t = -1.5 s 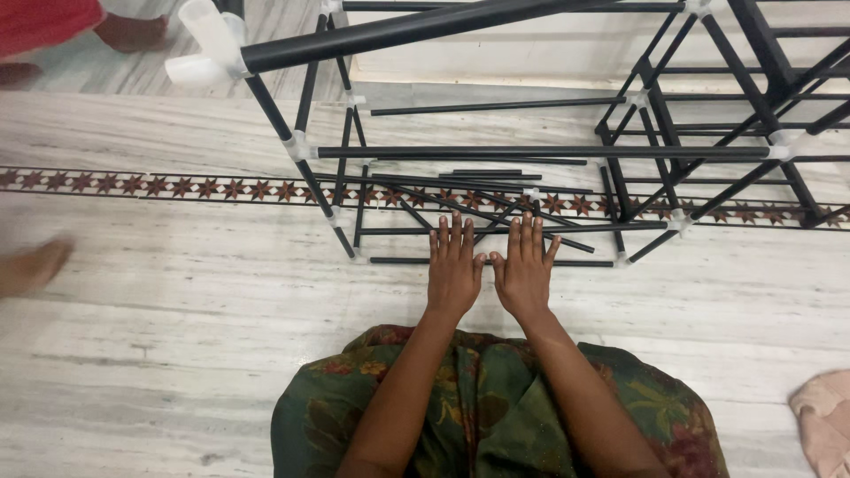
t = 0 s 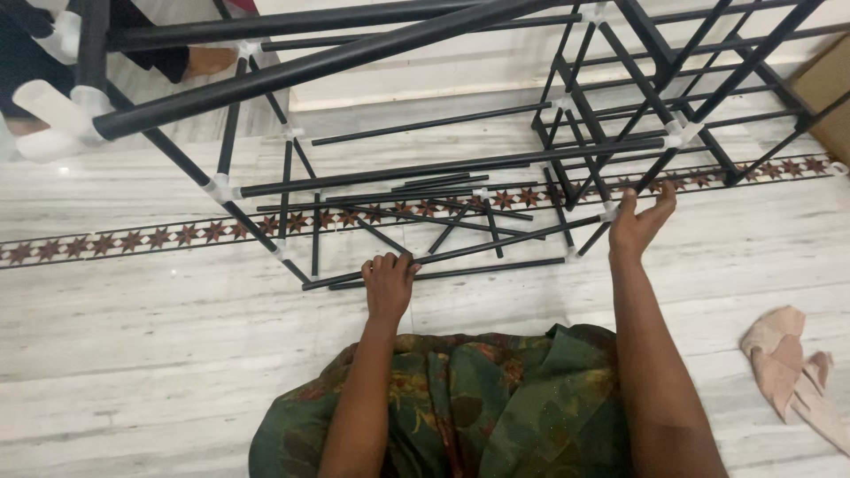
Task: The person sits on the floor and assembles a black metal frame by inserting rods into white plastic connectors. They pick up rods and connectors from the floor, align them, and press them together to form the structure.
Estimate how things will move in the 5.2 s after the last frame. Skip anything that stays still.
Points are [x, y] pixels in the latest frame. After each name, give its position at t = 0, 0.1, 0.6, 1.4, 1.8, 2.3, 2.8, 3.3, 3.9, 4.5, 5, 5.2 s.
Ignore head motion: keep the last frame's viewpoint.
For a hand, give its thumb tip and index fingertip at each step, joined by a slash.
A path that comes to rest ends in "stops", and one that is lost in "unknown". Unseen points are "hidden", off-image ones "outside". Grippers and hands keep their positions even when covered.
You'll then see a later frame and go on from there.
black rod rack frame with white connectors: [445, 167] [448, 168] [441, 163] [441, 163] [439, 169] [449, 181] [450, 184] [442, 188] [440, 188] [435, 198] [429, 196] [422, 196]
long black rod: [452, 254] [450, 255] [410, 294] [509, 302] stops
long black rod: [446, 274] [446, 274] [446, 274] [446, 274] [434, 273] [436, 282] [419, 273] [423, 278] [421, 291] [415, 293] [407, 303] [402, 297]
short black leg rod: [583, 230] [583, 230] [583, 230] [583, 230] [578, 237] [577, 252] [573, 258] [579, 267] [575, 267] [571, 268] [565, 266] [561, 264]
short black rod: [645, 179] [644, 180] [638, 172] [638, 172] [635, 178] [637, 196] [643, 204] [648, 217] [650, 209] [646, 216] [640, 210] [634, 210]
medium black rod: [586, 157] [585, 157] [578, 149] [578, 149] [572, 153] [576, 169] [579, 174] [586, 181] [583, 177] [580, 181] [572, 176] [569, 174]
white plastic connector: [610, 212] [609, 213] [601, 207] [601, 207] [609, 210] [604, 228] [600, 235] [601, 245] [595, 243] [592, 247] [585, 244] [581, 242]
rectangular black rod section with white corners: [345, 56] [346, 54] [272, 76] [272, 76] [275, 82] [318, 85] [308, 96] [304, 101] [316, 99] [316, 114] [311, 112] [307, 114]
left hand: [419, 267]/[409, 261] [414, 262]/[407, 260] [381, 297]/[376, 295] [294, 268]/[254, 269] [297, 263]/[273, 260] [315, 265]/[273, 263] [320, 266]/[267, 265] [420, 306]/[417, 274] [428, 297]/[415, 292] [417, 294]/[409, 298] [409, 296]/[397, 313] [402, 291]/[389, 306]
right hand: [629, 192]/[663, 183] [636, 191]/[652, 184] [633, 193]/[648, 184] [495, 292]/[492, 282] [484, 279]/[478, 267] [482, 283]/[475, 275] [460, 278]/[461, 277] [469, 294]/[464, 271] [607, 215]/[604, 224] [607, 216]/[597, 229] [596, 215]/[585, 230] [591, 214]/[580, 228]

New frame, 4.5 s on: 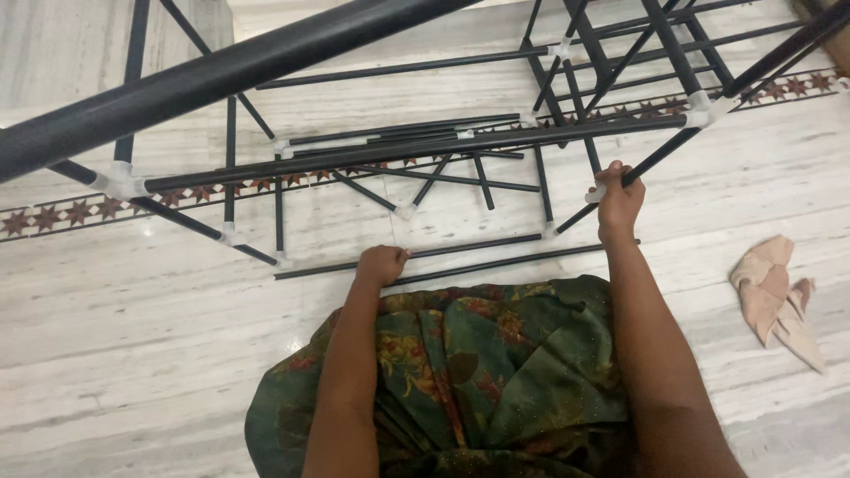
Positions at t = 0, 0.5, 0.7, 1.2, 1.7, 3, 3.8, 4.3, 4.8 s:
black rod rack frame with white connectors: [425, 150] [418, 148] [411, 149] [404, 150] [402, 155] [392, 159] [279, 151] [282, 163] [280, 156]
long black rod: [409, 255] [401, 265] [395, 259] [405, 255] [380, 265] [501, 270] [518, 269] stops
short black leg rod: [574, 219] [568, 217] [563, 215] [567, 219] [573, 220] [576, 222] [497, 246] [501, 249] [524, 240]
short black rod: [653, 159] [648, 153] [642, 152] [636, 160] [639, 160] [629, 163] [520, 183] [519, 191] [544, 180]
white plastic connector: [595, 195] [588, 192] [584, 190] [582, 196] [588, 196] [584, 199] [494, 221] [498, 226] [522, 217]
rectangular black rod section with white corners: [279, 53] [272, 51] [267, 54] [251, 39] [262, 45] [289, 42] outside outside outside
left hand: [409, 254]/[401, 259] [401, 257]/[389, 275] [394, 252]/[381, 269] [422, 265]/[418, 253] [395, 258]/[396, 255] [507, 270]/[509, 244] [485, 182]/[475, 131] [495, 165]/[483, 153] [479, 153]/[463, 156]
right hand: [616, 161]/[604, 177] [604, 161]/[591, 178] [600, 160]/[586, 176] [597, 165]/[584, 180] [601, 166]/[587, 180] [593, 177]/[599, 172] [509, 202]/[507, 185] [535, 193]/[509, 203] [565, 178]/[532, 198]

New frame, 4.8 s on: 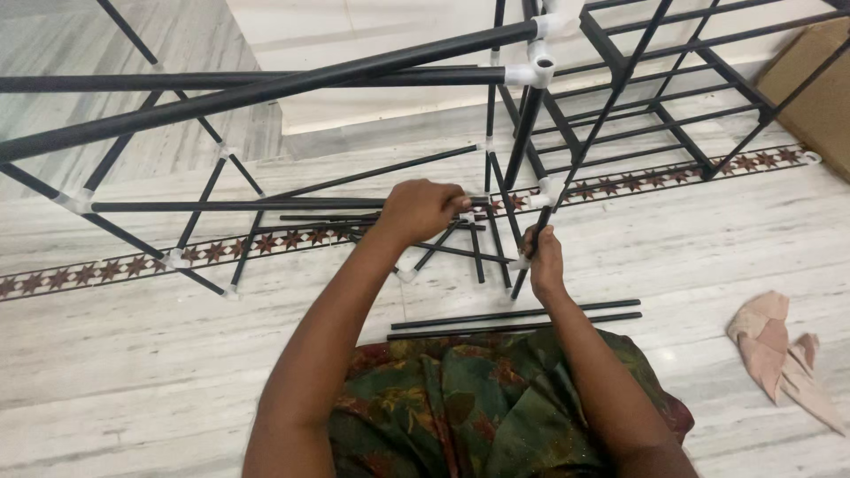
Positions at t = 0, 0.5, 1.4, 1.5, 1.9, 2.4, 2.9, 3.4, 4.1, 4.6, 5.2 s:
black rod rack frame with white connectors: [312, 203] [313, 206] [303, 196] [305, 196] [307, 194] [307, 193] [330, 191] stops
short black leg rod: [519, 283] [513, 283] hidden hidden hidden hidden [485, 281] [468, 280] [495, 295] stops
short black rod: [538, 231] [529, 231] [492, 251] [495, 250] [499, 250] [500, 253] [521, 239] [505, 255] [534, 255] [526, 250] [531, 258]
white plastic connector: [519, 263] [512, 261] [472, 273] [474, 273] [475, 273] [475, 274] [485, 268] [474, 276] [516, 287] stops
rectangular black rod section with white corners: [272, 89] [285, 87] [294, 96] [297, 93] [301, 88] [300, 87] [304, 86] [307, 106] [274, 100] [256, 85] [278, 102]
left hand: [469, 201]/[459, 204] [454, 258]/[453, 236] [487, 294]/[485, 296] [487, 294]/[486, 294] [487, 295]/[485, 293] [487, 299]/[488, 298] [479, 294]/[474, 289] [466, 284]/[459, 254] [534, 229]/[545, 224] [531, 216]/[537, 207] [540, 230]/[544, 220]
right hand: [551, 227]/[525, 244] [520, 245]/[511, 242] [506, 243]/[488, 254] [514, 239]/[493, 260] [529, 228]/[501, 257] [535, 225]/[504, 256] [562, 214]/[523, 230] [537, 239]/[502, 258] [540, 234]/[514, 239] [533, 243]/[518, 258] [550, 248]/[521, 258]

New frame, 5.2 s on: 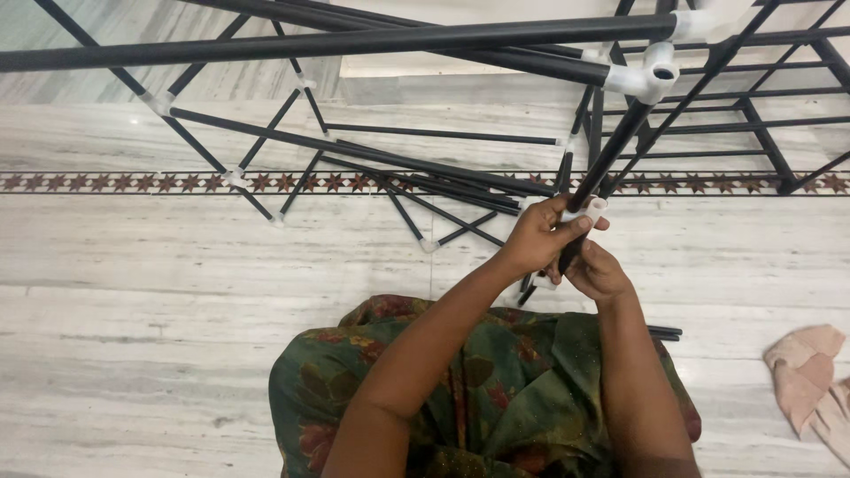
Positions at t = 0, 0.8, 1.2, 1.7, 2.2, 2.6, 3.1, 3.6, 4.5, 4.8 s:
black rod rack frame with white connectors: [372, 154] [369, 152] [367, 150] [367, 153] [353, 148] [357, 138] stops
short black rod: [570, 250] [571, 240] [572, 238] [569, 250] [635, 234] [649, 234] [590, 237] [543, 247] [524, 255] [500, 260]
medium black rod: hidden hidden hidden hidden [660, 256] [651, 195] [464, 222] [438, 265] [431, 187] [414, 176]
white plastic connector: [545, 280] [549, 276] [555, 285] [562, 296] [585, 269] [601, 270] [518, 291] [512, 306] [457, 268] [439, 266]
rectangular black rod section with white corners: [332, 44] [325, 32] [324, 30] [327, 39] [325, 32] [336, 23] [336, 23] [336, 23] hidden hidden
left hand: [587, 221]/[594, 211] [582, 210]/[589, 194] [578, 209]/[582, 194] [575, 207]/[581, 195] [573, 216]/[560, 187] [492, 278]/[492, 263] [486, 279]/[484, 241] [492, 299]/[480, 294] [449, 244]/[418, 223] [435, 245]/[447, 261]
right hand: [593, 242]/[559, 247] [587, 220]/[567, 248] [592, 229]/[562, 243] [576, 222]/[566, 259] [623, 220]/[616, 234] [630, 218]/[626, 235] [595, 222]/[589, 252] [550, 221]/[554, 248] [541, 228]/[523, 240] [487, 247]/[473, 256]

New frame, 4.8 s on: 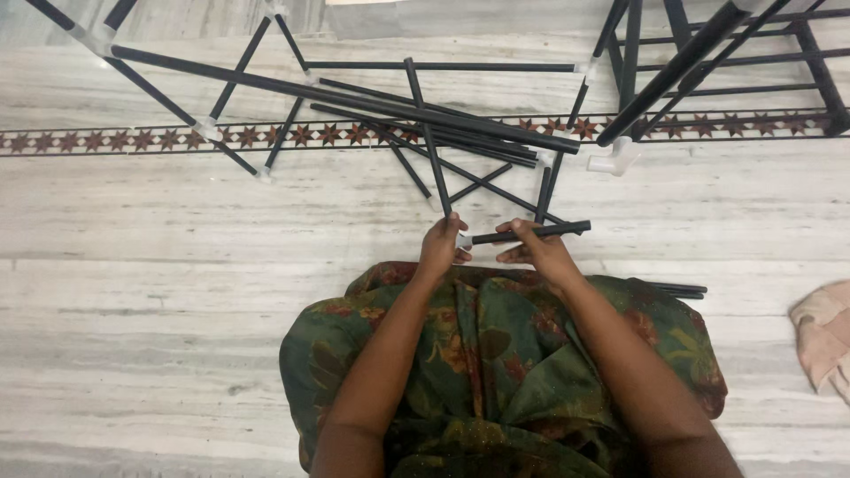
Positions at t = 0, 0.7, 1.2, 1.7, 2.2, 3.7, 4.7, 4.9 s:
black rod rack frame with white connectors: [359, 102] [359, 102] [359, 102] [359, 102] [359, 102] [359, 102] [361, 115] [357, 123]
short black rod: [531, 232] [498, 254] [507, 254] [523, 243] [503, 257] [477, 266] stops
medium black rod: [429, 139] [465, 161] [465, 127] [415, 175] [482, 159] [507, 247] [490, 258] [490, 258]
white plastic connector: [461, 240] [445, 247] [451, 235] [425, 238] hidden [399, 218] hidden hidden
left hand: [455, 215]/[466, 231] [454, 220]/[452, 243] [452, 207]/[446, 217] [425, 210]/[426, 229] [439, 203]/[444, 228] [401, 201]/[394, 213] [471, 219]/[449, 199] [526, 238]/[487, 202]
right hand: [517, 220]/[500, 229] [511, 260]/[498, 241] [490, 249]/[496, 247] [518, 248]/[512, 237] [503, 246]/[503, 233] [497, 247]/[496, 231] [634, 173]/[620, 148] [630, 186]/[621, 162]

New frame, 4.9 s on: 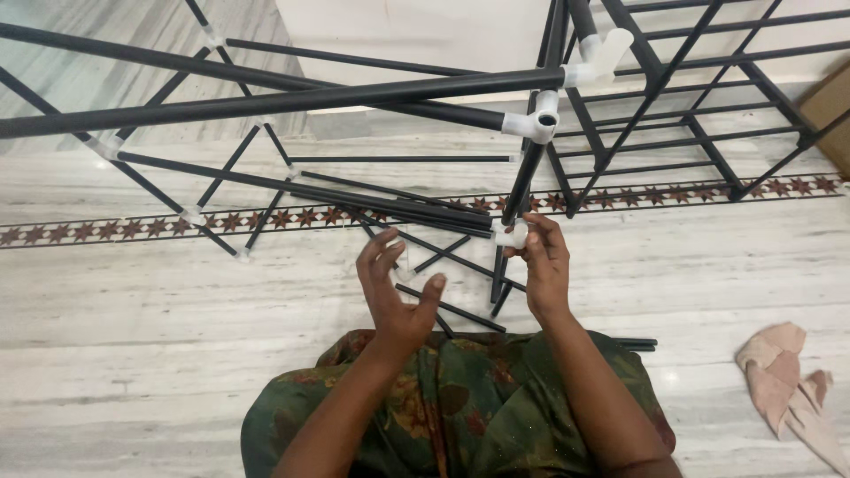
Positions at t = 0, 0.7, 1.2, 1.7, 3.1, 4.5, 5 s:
black rod rack frame with white connectors: [316, 193] [317, 211] [320, 196] stops
rectangular black rod section with white corners: [279, 102] [284, 112] [419, 194] [353, 319] [286, 278] [268, 294] [303, 270]
left hand: [437, 273]/[400, 244] [525, 194]/[490, 163] [548, 379]/[567, 364] [469, 328]/[500, 323] [446, 299]/[413, 266] [408, 323]/[397, 285] [438, 284]/[417, 256]
right hand: [533, 234]/[526, 216] [540, 250]/[532, 235] [739, 283]/[648, 255] [569, 303]/[559, 296] [453, 278]/[440, 295] [450, 295]/[440, 325] [458, 255]/[442, 272]

